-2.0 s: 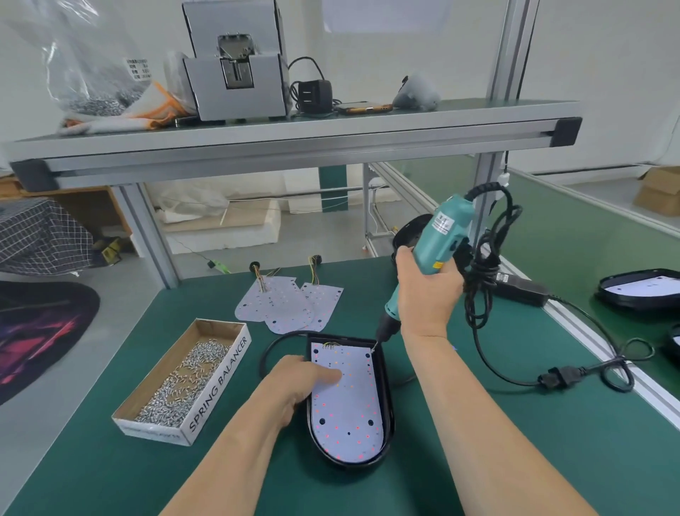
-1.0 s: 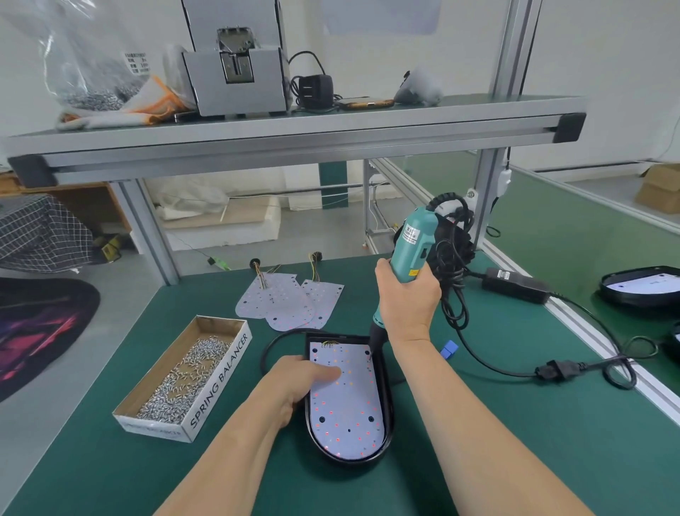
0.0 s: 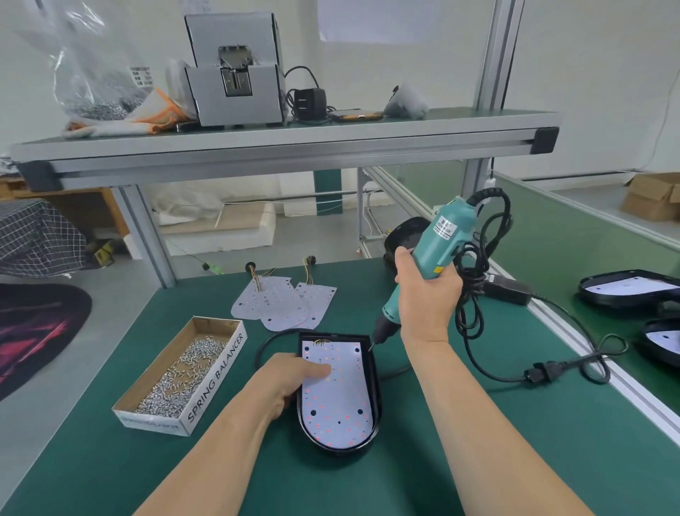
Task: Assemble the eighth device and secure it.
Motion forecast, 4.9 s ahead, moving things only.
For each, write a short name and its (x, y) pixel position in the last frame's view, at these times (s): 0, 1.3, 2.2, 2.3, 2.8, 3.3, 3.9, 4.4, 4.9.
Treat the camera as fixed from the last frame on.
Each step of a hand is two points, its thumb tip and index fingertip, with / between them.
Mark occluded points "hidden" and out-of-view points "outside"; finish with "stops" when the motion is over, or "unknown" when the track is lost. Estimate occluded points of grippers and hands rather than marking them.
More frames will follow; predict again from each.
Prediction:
teal electric screwdriver: (427, 264) (483, 342) (407, 303) (407, 309) (418, 310) (415, 271) (415, 278) (402, 278) (412, 270)
black lamp housing with white LED board: (338, 390) (325, 363) (336, 393) (337, 392) (342, 395) stops
left hand: (329, 375)/(326, 371) (302, 346)/(301, 363) (320, 363)/(288, 370) (327, 366)/(303, 371) (329, 366)/(320, 376) (323, 368)/(319, 375) (324, 369)/(321, 377) (330, 368)/(323, 376) (331, 367)/(324, 375)
right hand: (401, 249)/(409, 263) (469, 331)/(499, 335) (431, 264)/(404, 272) (429, 266)/(400, 271) (442, 268)/(408, 279) (391, 255)/(401, 261) (392, 263)/(402, 267) (378, 263)/(384, 270) (385, 254)/(392, 259)

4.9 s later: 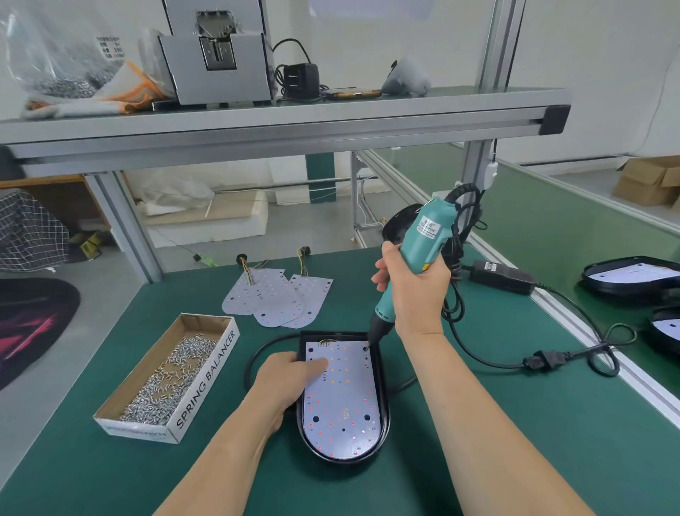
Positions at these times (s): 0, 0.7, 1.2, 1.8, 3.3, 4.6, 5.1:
teal electric screwdriver: (414, 262) (454, 263) (448, 271) (442, 302) (458, 281) (460, 283) (459, 289)
left hand: (330, 365)/(322, 373) (330, 327)/(327, 338) (337, 340)/(343, 348) (344, 362)/(361, 355) (359, 348)/(362, 338) (363, 340)/(357, 330) (371, 345)/(364, 336)
right hand: (386, 245)/(393, 250) (436, 233)/(443, 245) (433, 238)/(439, 249) (425, 276)/(431, 277) (445, 251)/(458, 258) (452, 251)/(458, 260) (507, 268)/(453, 267)

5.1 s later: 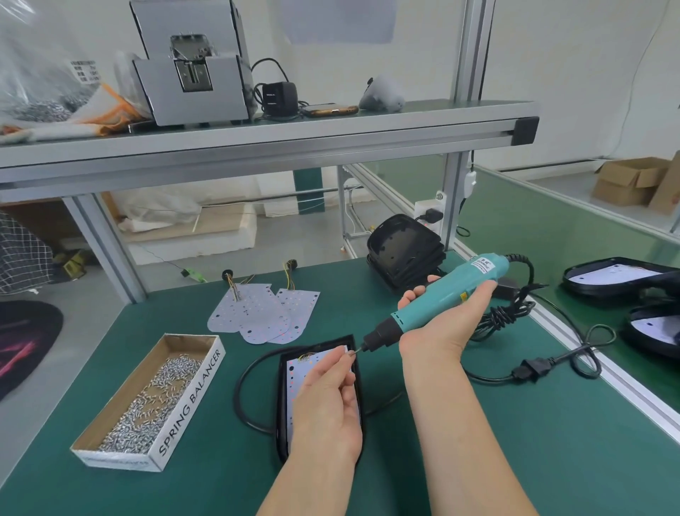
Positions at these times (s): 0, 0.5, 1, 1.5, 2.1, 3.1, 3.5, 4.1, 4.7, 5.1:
teal electric screwdriver: (441, 299) (439, 295) (438, 269) (417, 269) (403, 276) (387, 279) (415, 271) (431, 270) (419, 278) (423, 279)
black lamp housing with white LED board: (320, 407) (320, 407) (320, 407) (328, 410) (331, 409) (334, 409) (334, 408) (318, 412) stops
left hand: (357, 359)/(349, 350) (351, 355)/(344, 345) (329, 360)/(331, 347) (358, 370)/(351, 355) (358, 368)/(353, 345) (358, 368)/(351, 356) (362, 368)/(357, 344) (310, 378)/(320, 355) (320, 382)/(330, 360) (317, 370)/(330, 368)
right hand: (485, 276)/(433, 278) (442, 263)/(427, 268) (421, 241)/(425, 258) (393, 251)/(400, 266) (379, 265)/(387, 273) (365, 272)/(376, 286) (387, 255)/(398, 267) (408, 244)/(415, 261) (393, 250)/(400, 266) (397, 249)/(404, 266)

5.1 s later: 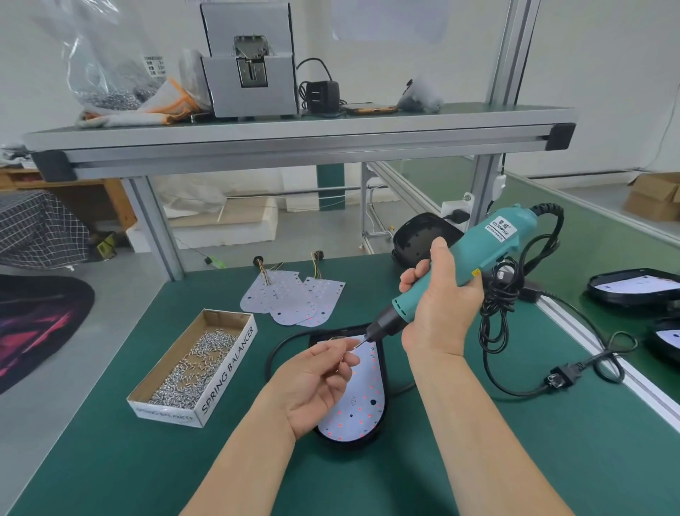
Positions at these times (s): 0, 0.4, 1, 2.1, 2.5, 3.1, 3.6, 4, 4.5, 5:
teal electric screwdriver: (455, 269) (451, 270) (447, 275) (461, 260) (437, 283) (409, 310) (402, 312) (399, 315) (429, 316) (490, 311)
left hand: (349, 347)/(360, 347) (351, 352)/(358, 351) (353, 356)/(352, 353) (317, 329)/(312, 360) (353, 378)/(322, 384) (353, 373)/(321, 374) (356, 373)/(321, 373) (355, 375)/(326, 378) (353, 378)/(333, 379) (356, 354)/(353, 318)
right hand: (432, 240)/(438, 256) (430, 242)/(437, 258) (427, 246)/(432, 261) (439, 231)/(443, 245) (406, 264)/(415, 276) (380, 299)/(388, 308) (374, 300)/(382, 310) (371, 305)/(382, 320) (397, 296)/(400, 313) (479, 280)/(475, 292)

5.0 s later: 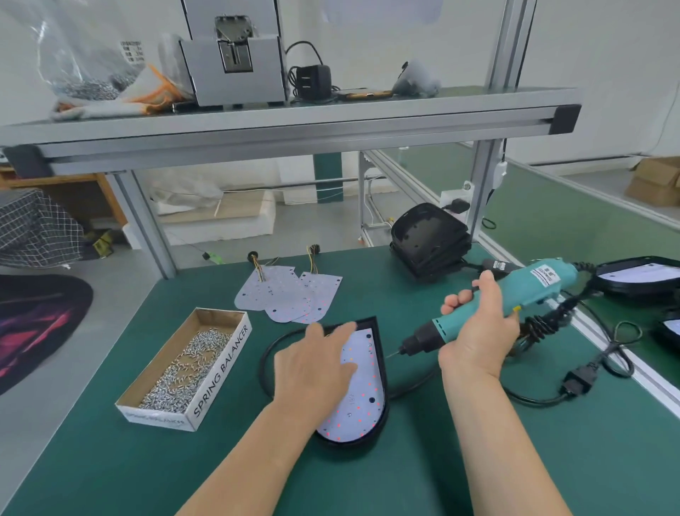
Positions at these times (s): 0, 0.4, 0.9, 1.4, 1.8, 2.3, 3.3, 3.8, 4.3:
teal electric screwdriver: (492, 305) (495, 303) (495, 286) (476, 275) (472, 274) (466, 271) (459, 283) (463, 276) (434, 255)
left hand: (353, 352)/(349, 314) (368, 339)/(377, 327) (342, 339)/(355, 318) (350, 355)/(362, 332) (354, 333)/(362, 339) (357, 328)/(370, 340) (353, 327)/(358, 337) (355, 334)/(352, 343) (338, 351)/(309, 352)
right hand: (480, 274)/(477, 285) (481, 269)/(478, 282) (480, 254)/(479, 268) (459, 240)/(459, 256) (458, 239)/(458, 254) (451, 237)/(451, 251) (445, 253)/(448, 263) (447, 248)/(449, 256) (416, 230)/(420, 243)

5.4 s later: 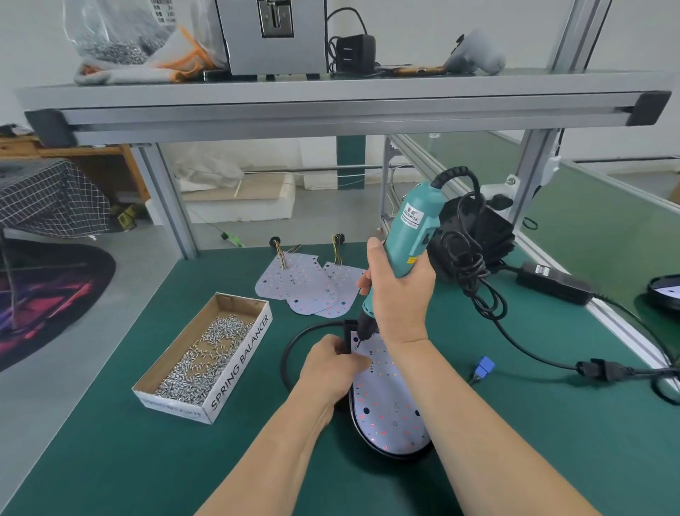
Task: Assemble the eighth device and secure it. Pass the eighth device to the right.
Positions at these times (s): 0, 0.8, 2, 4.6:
teal electric screwdriver: (401, 251) (419, 243) (530, 340) (498, 349)
left hand: (370, 362)/(358, 354) (370, 361)/(358, 353) (358, 353)/(355, 353) unknown
right hand: (372, 239)/(385, 251) (388, 228)/(397, 240) (512, 337)/(541, 332) unknown

